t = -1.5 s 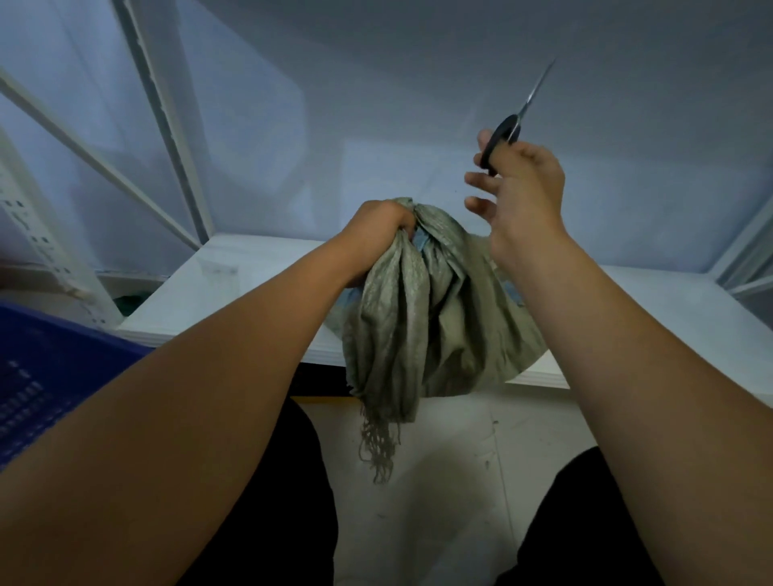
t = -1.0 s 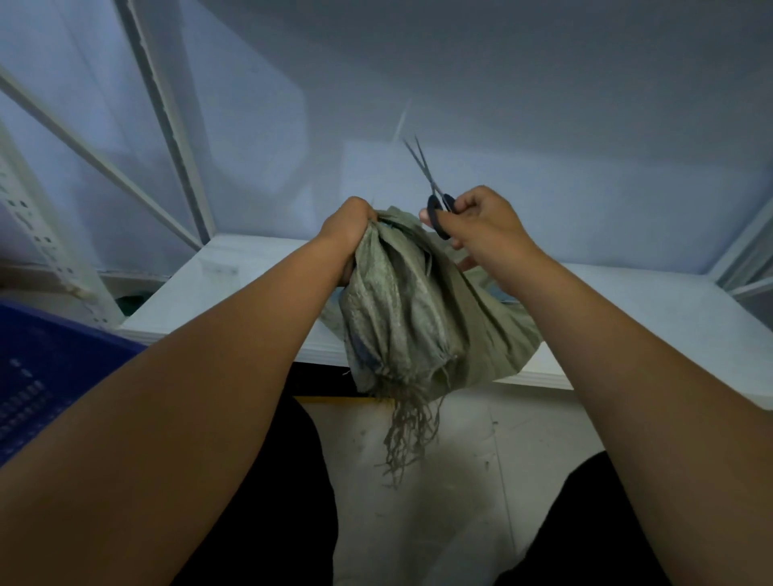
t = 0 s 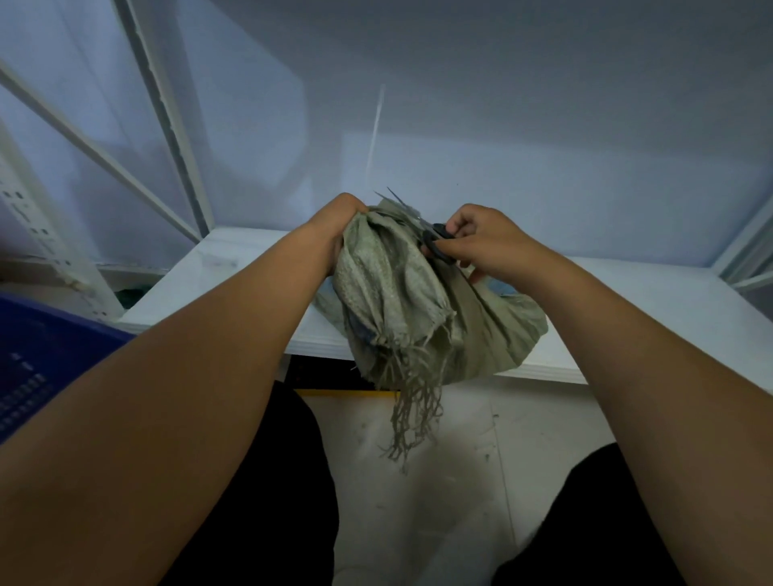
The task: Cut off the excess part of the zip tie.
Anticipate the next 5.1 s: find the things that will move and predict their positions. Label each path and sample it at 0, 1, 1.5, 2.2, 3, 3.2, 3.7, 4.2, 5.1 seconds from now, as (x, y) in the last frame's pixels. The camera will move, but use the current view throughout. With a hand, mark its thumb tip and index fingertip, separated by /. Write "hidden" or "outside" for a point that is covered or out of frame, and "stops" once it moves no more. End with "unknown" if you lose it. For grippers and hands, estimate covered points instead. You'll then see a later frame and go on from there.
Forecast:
green woven sack: (425, 302) (431, 312) (431, 314) (429, 314) (429, 317) (429, 316) (429, 314) (429, 309) (432, 307)
black-handled scissors: (425, 227) (423, 225) (425, 226) (423, 225) (414, 225) (415, 224) (419, 219) (444, 197) (442, 198)
white zip tie: (374, 139) hidden hidden (446, 149) hidden hidden hidden hidden hidden
left hand: (360, 228)/(361, 216) (394, 225)/(394, 225) (394, 224)/(392, 222) (391, 225)/(390, 224) (394, 233)/(393, 230) (394, 232)/(394, 229) (398, 225)/(398, 225) (421, 205)/(409, 207) (446, 220)/(417, 206)
right hand: (427, 242)/(445, 235) (419, 239)/(444, 232) (419, 244)/(445, 234) (423, 244)/(445, 232) (411, 240)/(436, 234) (411, 239)/(437, 235) (415, 230)/(442, 228) (432, 206)/(456, 215) (448, 222)/(462, 222)

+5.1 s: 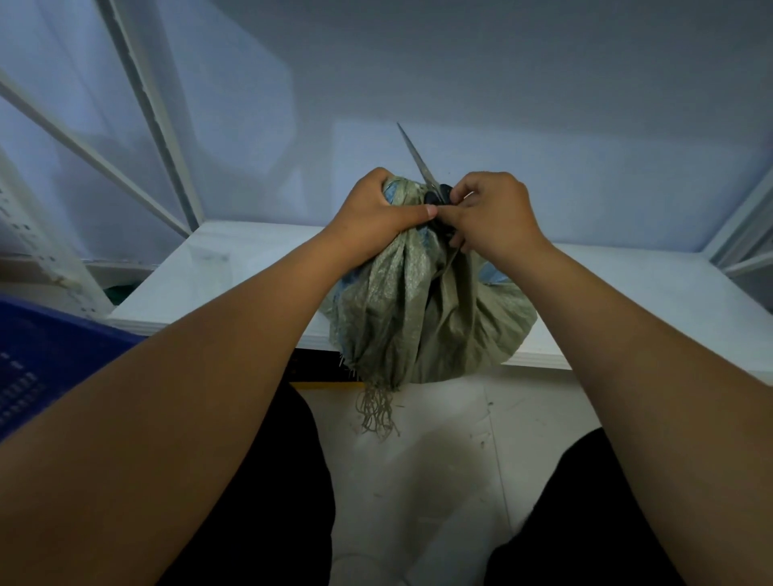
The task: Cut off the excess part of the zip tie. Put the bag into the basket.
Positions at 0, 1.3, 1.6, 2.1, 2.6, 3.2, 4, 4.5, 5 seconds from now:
green woven sack: (423, 296) (423, 281) (426, 279) (427, 279) (430, 271) (426, 289) (425, 307) (411, 308) (397, 309)
black-handled scissors: (431, 185) (546, 279) (564, 308) (556, 345) (560, 335) (541, 335) stops
left hand: (435, 207)/(407, 194) (546, 280)/(519, 258) (563, 303)/(542, 281) (561, 304)/(548, 283) (567, 286)/(556, 272) (540, 269)/(526, 261) unknown
right hand: (437, 210)/(452, 209) (552, 293)/(569, 309) (568, 317)/(576, 324) (558, 338)/(577, 340) (572, 312)/(570, 305) (520, 275)/(508, 252) (496, 256)/(476, 246) unknown

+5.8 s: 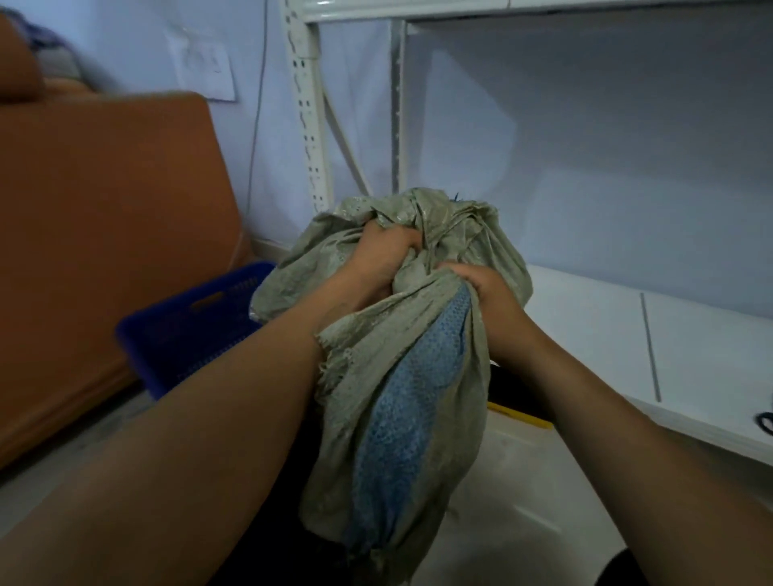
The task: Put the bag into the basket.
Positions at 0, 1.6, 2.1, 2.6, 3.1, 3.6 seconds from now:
green woven sack: (399, 308) (273, 370) (282, 385) (286, 363) (285, 382) (272, 383)
white zip tie: hidden hidden hidden hidden (350, 322) (302, 330)
left hand: (420, 250)/(425, 242) (286, 321)/(286, 338) (230, 359)/(221, 361) (251, 297)/(265, 325) (305, 309)/(305, 320) (277, 294)/(270, 311)

